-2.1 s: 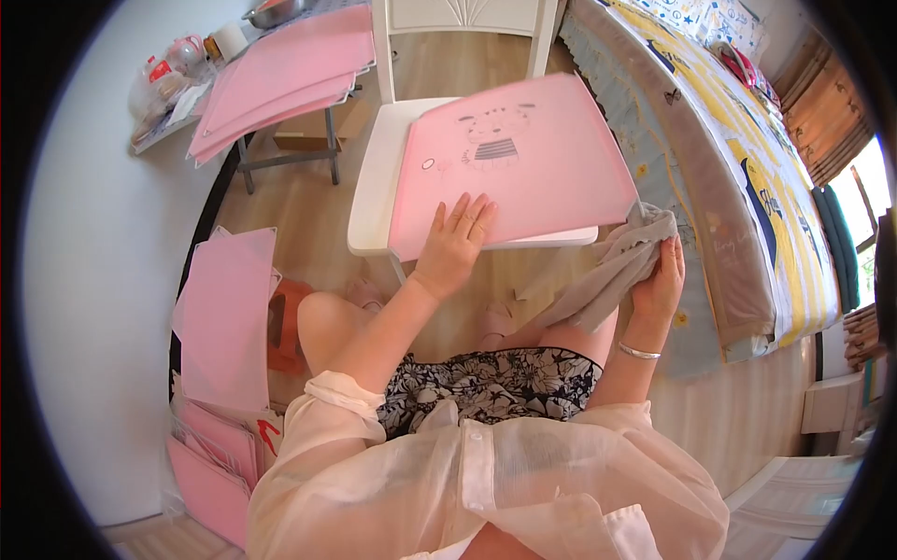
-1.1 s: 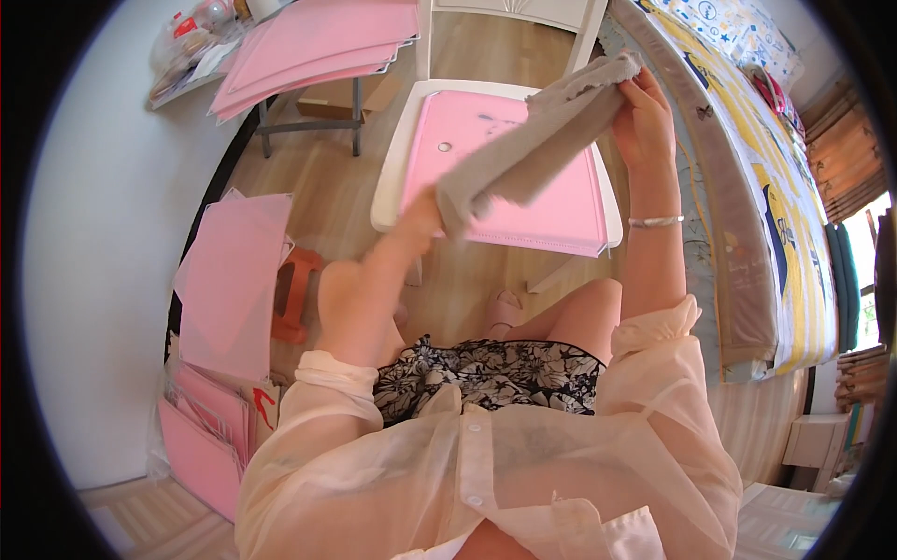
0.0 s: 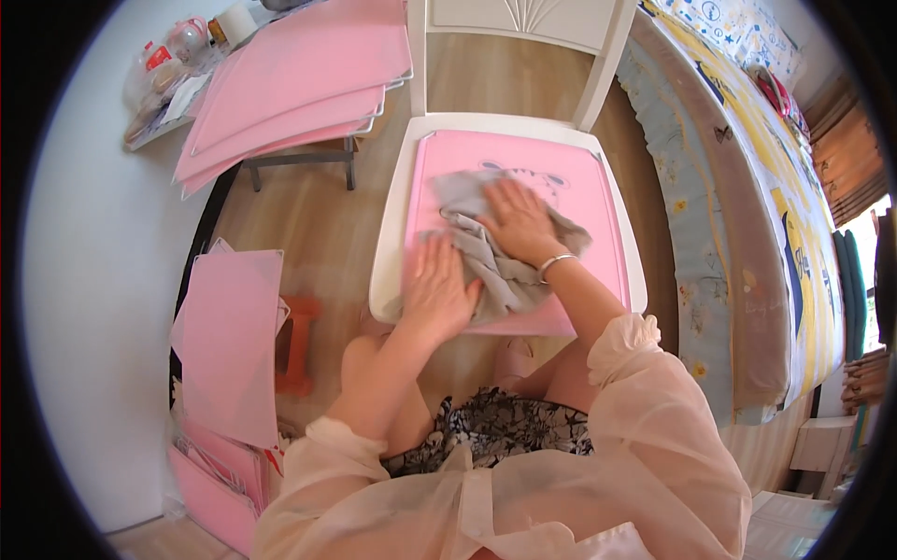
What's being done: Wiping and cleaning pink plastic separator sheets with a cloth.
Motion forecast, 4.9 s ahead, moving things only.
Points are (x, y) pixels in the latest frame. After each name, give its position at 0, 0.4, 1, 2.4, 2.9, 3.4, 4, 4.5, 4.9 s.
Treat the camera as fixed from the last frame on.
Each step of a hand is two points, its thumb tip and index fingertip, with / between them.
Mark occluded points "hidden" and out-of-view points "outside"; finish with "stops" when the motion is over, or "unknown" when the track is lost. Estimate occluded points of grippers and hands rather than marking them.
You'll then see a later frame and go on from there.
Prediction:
grey cloth: (493, 249) (496, 223) (459, 226) (556, 202) (563, 219) (525, 212) (487, 244) (458, 257) (484, 278)
left hand: (480, 284)/(459, 242) (468, 276)/(439, 239) (456, 283)/(430, 248) (527, 200)/(502, 170) (527, 202)/(504, 168) (516, 200)/(493, 170) (444, 272)/(419, 241) (437, 271)/(422, 241) (455, 278)/(440, 245)
right hand: (484, 217)/(493, 186) (506, 149)/(525, 129) (420, 180)/(426, 151) (583, 161)/(609, 154) (605, 202)/(628, 192) (538, 227)/(554, 199) (529, 210)/(555, 192) (476, 251)/(487, 217) (510, 291)/(533, 255)

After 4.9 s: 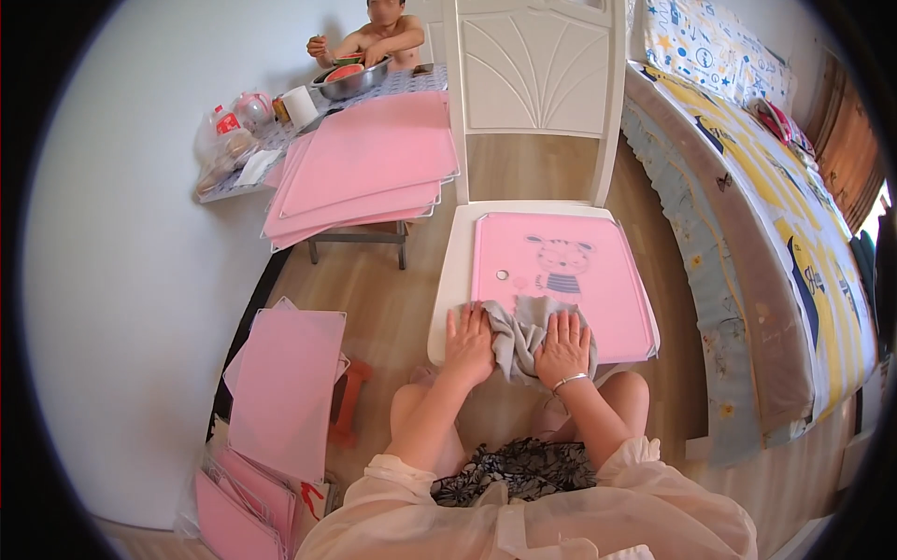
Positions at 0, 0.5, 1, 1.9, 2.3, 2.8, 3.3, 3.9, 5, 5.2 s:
grey cloth: (517, 336) (532, 340) (566, 347) (602, 321) (569, 316) (522, 278) (545, 338) (591, 377) (504, 294) (466, 286)
pink plastic panel with cartoon tiger: (558, 283) (558, 283) (558, 283) (558, 283) (558, 283) (558, 283) (558, 283) (558, 292) (388, 212) (339, 220)
left hand: (493, 336)/(480, 310) (510, 355)/(503, 318) (534, 340)/(517, 315) (589, 331)/(580, 304) (525, 319)/(509, 291) (536, 325)/(521, 300) (524, 337)/(523, 326) (511, 380)/(507, 368) (421, 336)/(430, 309) (409, 275)/(422, 259)
right hand: (540, 346)/(557, 315) (549, 348)/(567, 318) (594, 328)/(621, 311) (606, 292)/(629, 276) (601, 285)/(623, 270) (493, 235)/(498, 217) (553, 317)/(545, 298) (657, 347)/(663, 348) (594, 223)/(581, 219) (509, 256)/(494, 254)

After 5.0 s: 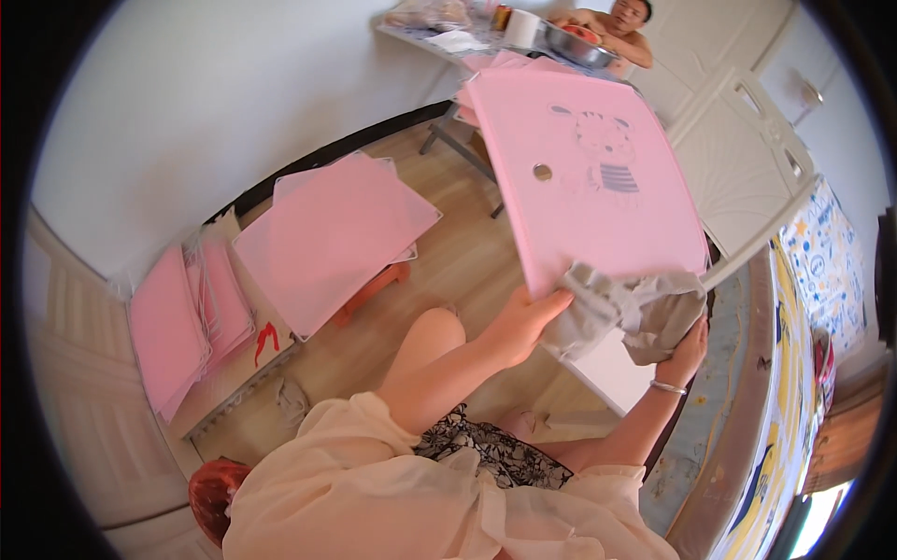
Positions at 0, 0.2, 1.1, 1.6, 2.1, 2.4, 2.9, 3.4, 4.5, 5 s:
grey cloth: (624, 311) (601, 282) (567, 271) (575, 276) (422, 280) (346, 367) (332, 359) (371, 376) (492, 421) (605, 354)
pink plastic panel with cartoon tiger: (596, 182) (555, 152) (520, 122) (553, 119) stops
plain pink plastic panel: (331, 241) (331, 241) (331, 241) (331, 241) (331, 241) (331, 241) (327, 241) (419, 265) (600, 353) (600, 353)
left hand: (570, 294)/(579, 278) (583, 240)/(589, 236) (570, 173)/(580, 184) (616, 186)/(618, 203) (356, 249)/(369, 251) (287, 325)/(287, 335) (283, 322)/(287, 322) (254, 327)/(267, 315) (462, 352)/(460, 349) (560, 316)/(576, 298)
right hand: (702, 314)/(693, 304) (641, 288)/(628, 277) (581, 280)/(570, 268) (579, 300)/(569, 285) (451, 264)/(435, 266) (356, 329)/(350, 338) (366, 309)/(360, 320) (455, 317)/(438, 317) (549, 440)/(539, 434) (653, 381)/(676, 383)

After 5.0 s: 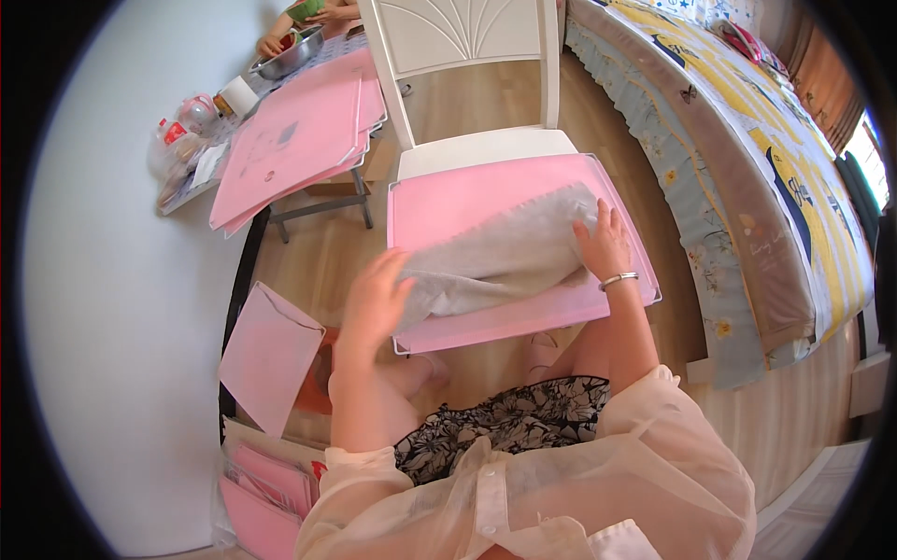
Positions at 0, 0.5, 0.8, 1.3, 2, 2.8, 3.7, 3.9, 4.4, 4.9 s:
grey cloth: (493, 259) (485, 240) (442, 252) (428, 248) (477, 231) (480, 233) (526, 209) (498, 230) (503, 246) (508, 252)
left hand: (410, 281)/(407, 254) (471, 285)/(453, 252) (477, 286)/(464, 255) (456, 278)/(439, 251) (450, 267)/(432, 241) (483, 208)/(480, 193) (501, 217)/(498, 196) (489, 215)/(488, 198) (460, 279)/(454, 249) (472, 252)/(459, 226)
right hand: (576, 226)/(604, 201) (510, 185)/(535, 169) (420, 238)/(410, 214) (393, 232)/(386, 210) (516, 180)/(535, 162) (488, 238)/(498, 214) (562, 174)/(577, 161) (513, 225)/(517, 201) (551, 190)/(566, 173) (540, 223)/(548, 200)

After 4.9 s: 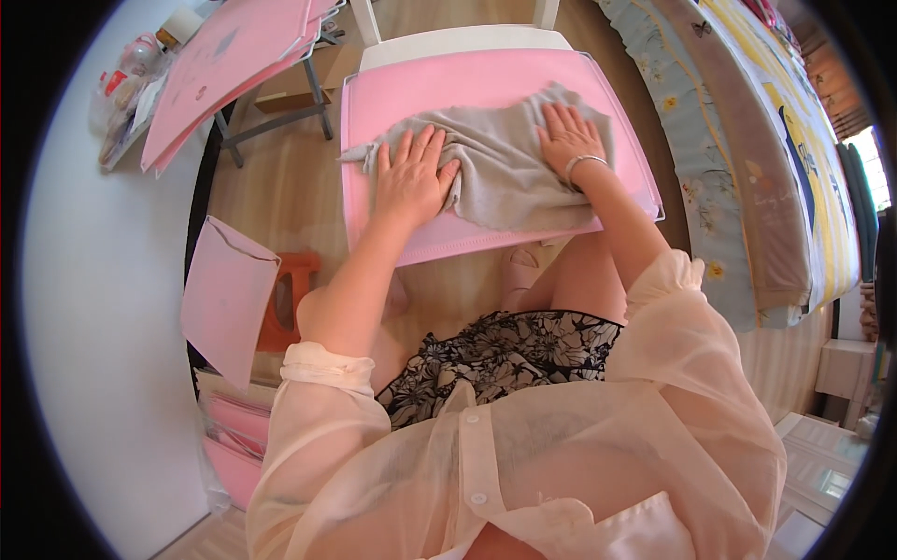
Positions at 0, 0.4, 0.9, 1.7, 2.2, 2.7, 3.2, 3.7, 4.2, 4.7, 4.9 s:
grey cloth: (493, 165) (473, 187) (477, 153) (459, 178) (464, 163) (550, 156) (502, 172) (473, 169) (528, 166) (549, 160) (547, 166)
plain pink plastic panel: (493, 151) (491, 144) (480, 114) (481, 112) (483, 104) (483, 125) (477, 119) (469, 118) (476, 122) (471, 124) (481, 121)
left hand: (451, 163)/(434, 132) (454, 162)/(435, 135) (456, 136)/(436, 113) (430, 200)/(418, 168) (428, 182)/(411, 152) (539, 158)/(521, 128) (446, 194)/(445, 156) (405, 169)/(396, 140) (510, 172)/(486, 140) (520, 181)/(501, 144) (512, 180)/(497, 145)
right hand: (533, 134)/(543, 108) (493, 214)/(509, 177) (493, 165)/(505, 135) (490, 166)/(506, 136) (510, 143)/(525, 114) (562, 128)/(580, 110) (556, 129)/(576, 111) unknown

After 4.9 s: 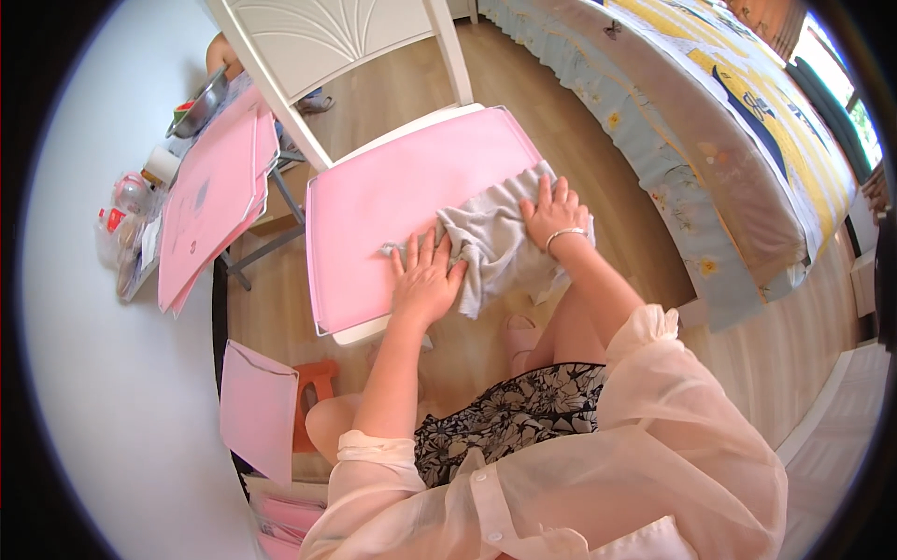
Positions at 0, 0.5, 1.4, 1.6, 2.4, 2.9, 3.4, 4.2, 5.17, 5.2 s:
grey cloth: (493, 235) (518, 230) (399, 221) (441, 226) (361, 242) (371, 250) (403, 266) (453, 249) (472, 250) (469, 250)
plain pink plastic panel: (428, 213) (425, 215) (412, 229) (415, 225) (426, 209) (427, 217) (430, 211) (439, 208) stops
left hand: (462, 260)/(443, 232) (499, 248)/(486, 216) (463, 250)/(453, 226) (390, 258)/(379, 241) (364, 275)/(343, 263) (362, 270)/(340, 259) (360, 260)/(332, 250) (397, 270)/(374, 246) (407, 297)/(387, 273) (407, 296)/(388, 273)
right hand: (525, 201)/(547, 177) (511, 195)/(529, 167) (373, 206)/(367, 183) (426, 173)/(436, 148) (320, 213)/(324, 190) (353, 224)/(350, 201) (423, 266)/(424, 230) (496, 218)/(522, 191) (552, 192)/(579, 173) (553, 190)/(583, 172)

